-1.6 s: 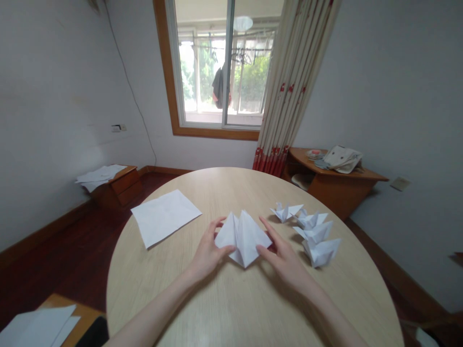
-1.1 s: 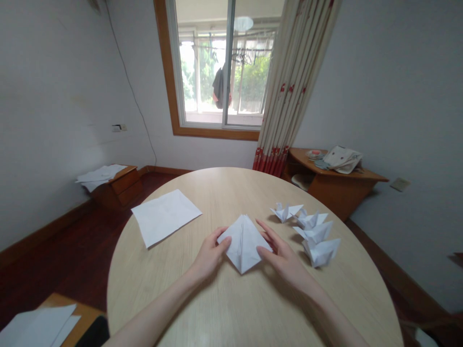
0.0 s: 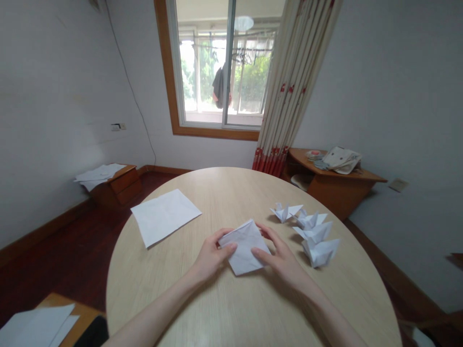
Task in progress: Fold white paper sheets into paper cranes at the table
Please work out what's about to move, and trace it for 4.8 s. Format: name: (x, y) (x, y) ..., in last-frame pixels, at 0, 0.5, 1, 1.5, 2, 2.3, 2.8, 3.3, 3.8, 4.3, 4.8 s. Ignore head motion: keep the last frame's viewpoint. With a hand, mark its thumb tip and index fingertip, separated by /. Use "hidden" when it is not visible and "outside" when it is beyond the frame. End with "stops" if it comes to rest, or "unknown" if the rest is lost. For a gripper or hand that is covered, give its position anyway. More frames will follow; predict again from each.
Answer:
partly folded white origami paper: (245, 247) (247, 241) (247, 238) (246, 249) (240, 259) (238, 245) (240, 245) (236, 247) stops
left hand: (241, 245)/(238, 235) (246, 259)/(236, 230) (237, 238)/(236, 242) (231, 233)/(229, 230) (228, 234)/(222, 230) (226, 242)/(224, 229) (227, 247)/(233, 241) (217, 247)/(232, 237) (219, 254)/(235, 236) (233, 269)/(236, 239) (236, 275)/(238, 240)
right hand: (254, 246)/(253, 225) (258, 240)/(260, 234) (258, 237)/(270, 213) (261, 235)/(263, 216) (254, 247)/(242, 232) (245, 259)/(231, 250) (242, 248)/(233, 243) (243, 244)/(235, 244) (242, 251)/(234, 236) (240, 268)/(235, 240) (240, 267)/(235, 241)

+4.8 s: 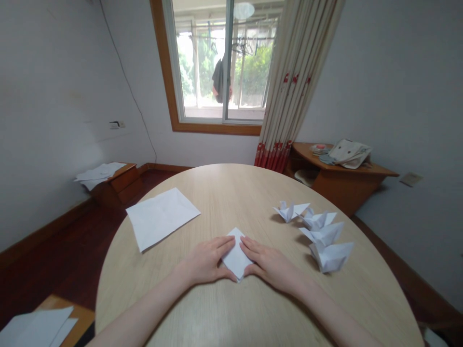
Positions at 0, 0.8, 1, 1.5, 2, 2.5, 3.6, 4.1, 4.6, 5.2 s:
left hand: (237, 281)/(239, 242) (225, 250)/(235, 236) (223, 250)/(233, 250) (238, 277)/(248, 275) (239, 266)/(243, 268) (238, 262)/(239, 254) (239, 259)/(239, 248) (239, 259)/(241, 248) (238, 260)/(240, 249) (239, 265)/(243, 253)
right hand: (242, 272)/(236, 243) (249, 248)/(238, 240) (253, 246)/(241, 238) (257, 245)/(249, 233) (255, 246)/(240, 236) (247, 246)/(238, 237) (247, 252)/(240, 251) (249, 250)/(240, 248) (256, 247)/(241, 242) (256, 251)/(243, 246)

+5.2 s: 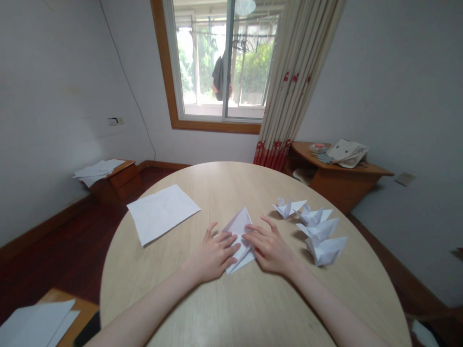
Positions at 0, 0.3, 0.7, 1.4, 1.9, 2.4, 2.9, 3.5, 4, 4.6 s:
partly folded white origami paper: (239, 241) (240, 240) (241, 242) (242, 242) (241, 241) (241, 240) (239, 239) (236, 239) (233, 236) (229, 233)
left hand: (238, 258)/(242, 247) (237, 255)/(241, 251) (230, 249)/(229, 249) (238, 254)/(230, 249) (236, 253)/(231, 248) (229, 249)/(228, 247) (228, 246)/(228, 246) (216, 238)/(228, 242) (227, 255)/(239, 253) (219, 248)/(228, 249)
right hand: (254, 246)/(241, 241) (253, 248)/(246, 247) (252, 249)/(252, 253) (246, 250)/(248, 254) (247, 248)/(245, 251) (250, 246)/(246, 244) (250, 242)/(243, 240) (244, 246)/(237, 244) (243, 247)/(236, 242) (242, 260)/(231, 246)

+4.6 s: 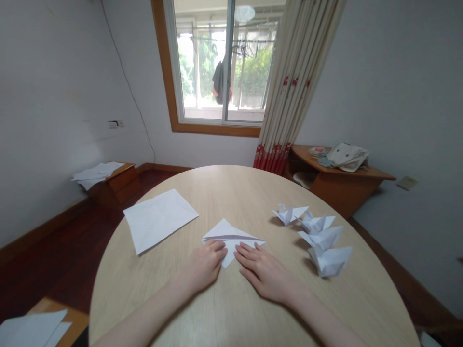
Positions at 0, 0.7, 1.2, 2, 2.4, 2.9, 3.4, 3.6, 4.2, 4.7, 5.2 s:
partly folded white origami paper: (229, 241) (229, 242) (231, 249) (233, 250) (231, 250) (232, 250) (232, 250) (232, 250) (232, 250) (232, 252) (230, 257)
left hand: (217, 257)/(227, 258) (221, 259)/(227, 261) (224, 258)/(226, 264) (227, 256)/(236, 242) (227, 258)/(236, 247) (229, 260)/(237, 246) (229, 260)/(235, 245) (231, 260)/(235, 245) (231, 265)/(235, 253) (231, 265)/(234, 256) (232, 260)/(233, 261)

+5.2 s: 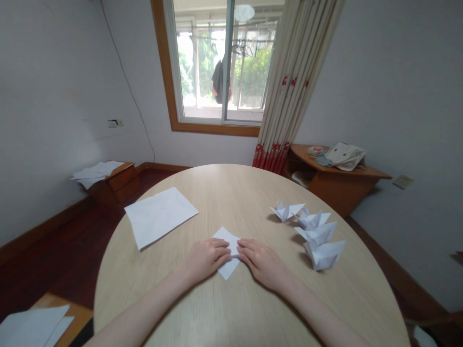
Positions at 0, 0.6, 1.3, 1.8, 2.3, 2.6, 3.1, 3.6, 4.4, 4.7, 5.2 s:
left hand: (230, 255)/(232, 256) (230, 251)/(230, 253) (231, 253)/(230, 250) (227, 255)/(230, 252) (225, 254)/(231, 251) (225, 255)/(236, 254) (231, 261)/(235, 255) (234, 259)/(229, 253) (227, 251)/(224, 249) (231, 250)/(227, 253) (236, 271)/(227, 253)
right hand: (240, 254)/(234, 252) (239, 250)/(237, 251) (238, 249)/(237, 250) (243, 253)/(239, 251) (243, 253)/(238, 249) (244, 253)/(234, 242) (243, 255)/(231, 245) (239, 254)/(232, 249) (247, 252)/(240, 257) (246, 252)/(240, 258) (246, 250)/(230, 240)

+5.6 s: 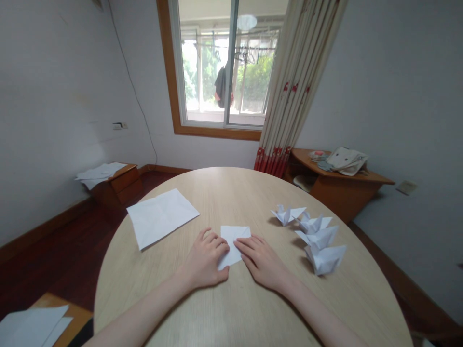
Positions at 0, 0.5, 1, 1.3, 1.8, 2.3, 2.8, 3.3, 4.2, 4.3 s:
partly folded white origami paper: (231, 248) (234, 251) (236, 253) stops
left hand: (229, 267)/(231, 254) (217, 264)/(232, 257) (231, 272)/(230, 260) (231, 266)/(230, 261) (230, 258)/(231, 261) (231, 258)/(230, 258) (232, 258)/(230, 252) (228, 259)/(229, 252) (216, 262)/(230, 262) (215, 260)/(230, 262)
right hand: (244, 255)/(231, 246) (243, 258)/(231, 255) (239, 268)/(232, 260) (238, 263)/(233, 264) (238, 257)/(234, 261) (239, 254)/(236, 260) (239, 253)/(236, 256) (242, 256)/(237, 255) (241, 260)/(227, 258) (242, 262)/(227, 258)

